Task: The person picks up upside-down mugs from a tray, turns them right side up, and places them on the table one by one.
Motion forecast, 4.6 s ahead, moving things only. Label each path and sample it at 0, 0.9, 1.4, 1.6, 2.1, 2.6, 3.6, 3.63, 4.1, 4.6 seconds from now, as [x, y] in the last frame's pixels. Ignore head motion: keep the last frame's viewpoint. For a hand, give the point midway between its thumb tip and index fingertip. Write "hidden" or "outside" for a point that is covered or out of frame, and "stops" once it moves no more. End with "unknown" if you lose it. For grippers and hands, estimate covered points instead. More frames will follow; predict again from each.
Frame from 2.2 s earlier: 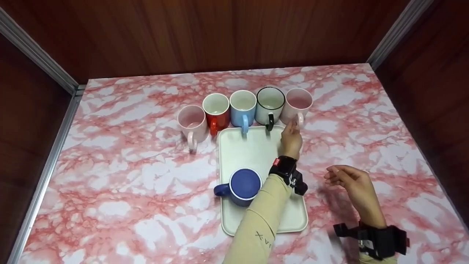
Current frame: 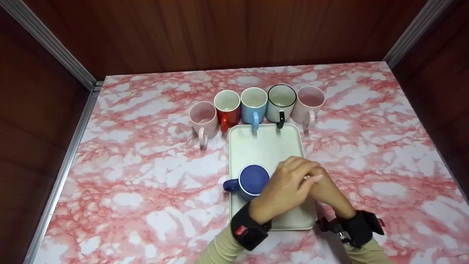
dark blue mug: [253, 183] [253, 183] [253, 183] [253, 183] [254, 183] [255, 184] [261, 174] [261, 173] [261, 166] [270, 162]
left hand: [324, 169] [250, 161] [242, 176] [243, 177] [242, 178] [241, 186] [249, 175] [249, 175] [252, 171] [259, 170]

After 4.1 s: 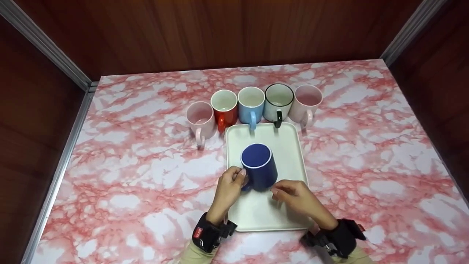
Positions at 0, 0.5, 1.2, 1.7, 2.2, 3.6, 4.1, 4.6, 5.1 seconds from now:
dark blue mug: [259, 166] [267, 162] [280, 162] [281, 163] [280, 163] [275, 161] [284, 158] [292, 156] [306, 153]
left hand: [250, 172] [256, 170] [267, 172] [268, 174] [270, 178] [272, 180] [264, 169] [248, 164] [243, 162]
right hand: [276, 188] [266, 191] [272, 184] [276, 185] [282, 184] [286, 181] [295, 178] [302, 176] [315, 172]

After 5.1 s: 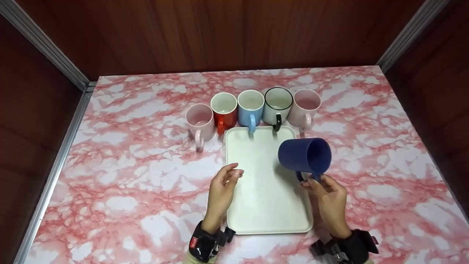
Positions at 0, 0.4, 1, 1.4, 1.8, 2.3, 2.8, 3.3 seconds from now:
dark blue mug: [304, 156] [311, 155] [322, 155] [327, 153] [332, 147] [335, 140] [330, 133] [331, 124]
left hand: [242, 165] [231, 162] [228, 165] [228, 166] [225, 166] stops
right hand: [314, 176] [320, 175] [331, 173] [336, 171] [340, 163] [343, 153] [338, 145] [340, 135]

